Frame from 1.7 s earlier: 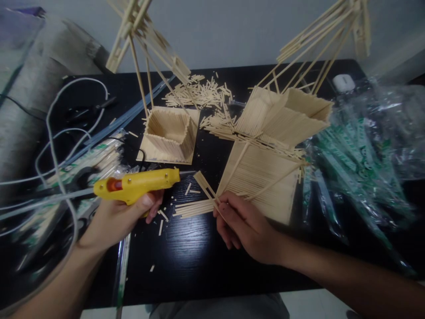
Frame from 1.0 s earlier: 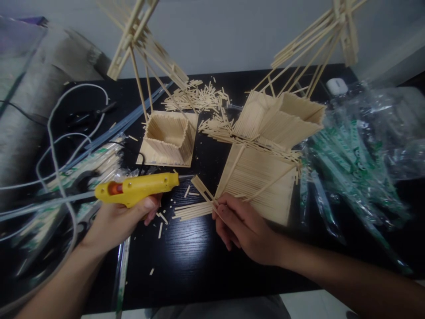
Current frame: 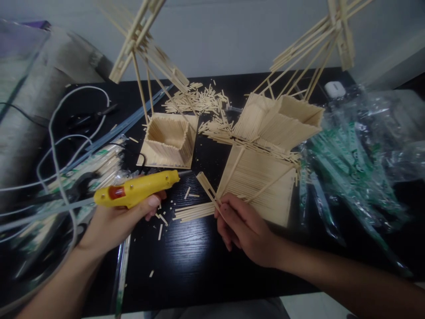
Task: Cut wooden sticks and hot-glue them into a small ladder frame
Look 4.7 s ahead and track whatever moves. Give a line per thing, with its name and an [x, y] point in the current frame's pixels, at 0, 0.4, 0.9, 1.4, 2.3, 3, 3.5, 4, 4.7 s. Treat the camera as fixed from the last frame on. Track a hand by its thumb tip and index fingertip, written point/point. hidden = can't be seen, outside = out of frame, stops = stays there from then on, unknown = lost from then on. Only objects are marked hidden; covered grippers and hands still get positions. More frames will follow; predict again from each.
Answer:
yellow hot glue gun: [137, 190] [156, 195] [161, 195] [163, 195] [165, 199] [156, 192] [159, 194] [161, 197] [164, 200]
small wooden stick ladder frame: [216, 204] [210, 211] [210, 213] [210, 221] [210, 223] stops
left hand: [159, 196]/[161, 194] [168, 197]/[168, 189] [159, 193]/[168, 185] [155, 188]/[164, 183] [159, 191]/[167, 184] [151, 187]/[160, 179] [152, 187]/[162, 182] [154, 189]/[163, 183] [156, 191]/[165, 186]
right hand: [219, 203]/[219, 220] [212, 211]/[212, 227] [211, 212]/[210, 229] [208, 216]/[208, 232] [208, 215]/[210, 234] [207, 221]/[211, 238] stops

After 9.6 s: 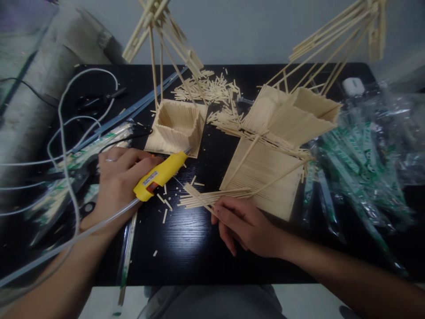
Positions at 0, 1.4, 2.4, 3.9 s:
yellow hot glue gun: [159, 175] [154, 172] [172, 185] [169, 183]
left hand: [156, 168]/[166, 163] [151, 165]/[159, 160] [166, 176]/[176, 172] [164, 175]/[173, 172]

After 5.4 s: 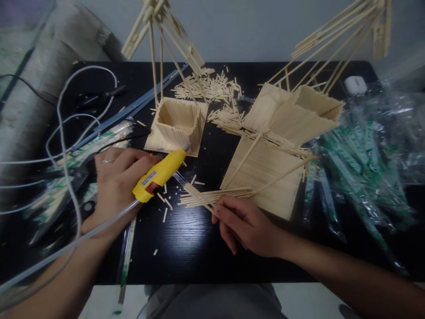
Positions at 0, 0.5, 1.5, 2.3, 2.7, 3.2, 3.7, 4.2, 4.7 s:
yellow hot glue gun: [159, 175] [150, 169] [139, 163] [154, 172] [164, 180] [167, 183] stops
left hand: [154, 168]/[166, 162] [149, 164]/[155, 160] [145, 163]/[144, 155] [151, 165]/[157, 162] [161, 171]/[167, 168] [164, 174]/[172, 171] stops

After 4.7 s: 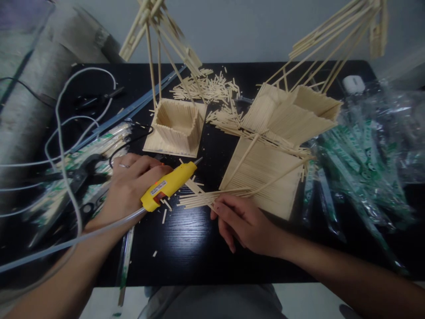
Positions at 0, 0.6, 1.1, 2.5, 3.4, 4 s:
yellow hot glue gun: [168, 185] [159, 178] [152, 171] [152, 170] [152, 179] [145, 168]
small wooden stick ladder frame: [214, 210] [214, 210] [214, 211] [217, 209] [226, 221] [225, 219]
left hand: [165, 176]/[173, 173] [154, 170]/[164, 168] [167, 171]/[159, 172] [167, 187]/[168, 182] [152, 193]/[164, 184] [166, 180]/[158, 179]
right hand: [214, 202]/[215, 221] [214, 204]/[215, 223] [214, 204]/[215, 222] [212, 204]/[209, 212] [213, 206]/[207, 208] [216, 209]/[213, 214]

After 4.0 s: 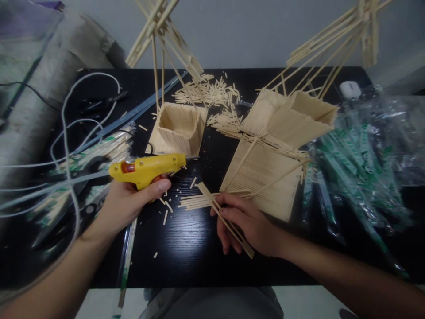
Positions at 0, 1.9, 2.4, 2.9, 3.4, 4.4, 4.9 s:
yellow hot glue gun: [147, 169] hidden [154, 186] [159, 189] [159, 204] [161, 191] [161, 192]
small wooden stick ladder frame: [225, 220] [221, 206] [224, 214] [226, 216] [226, 213] [238, 228] [242, 232]
right hand: [216, 210]/[213, 215] [218, 203]/[218, 211] [216, 204]/[217, 210] [216, 205]/[217, 210] [218, 208]/[216, 205] [219, 202]/[216, 224] [216, 203]/[220, 227]

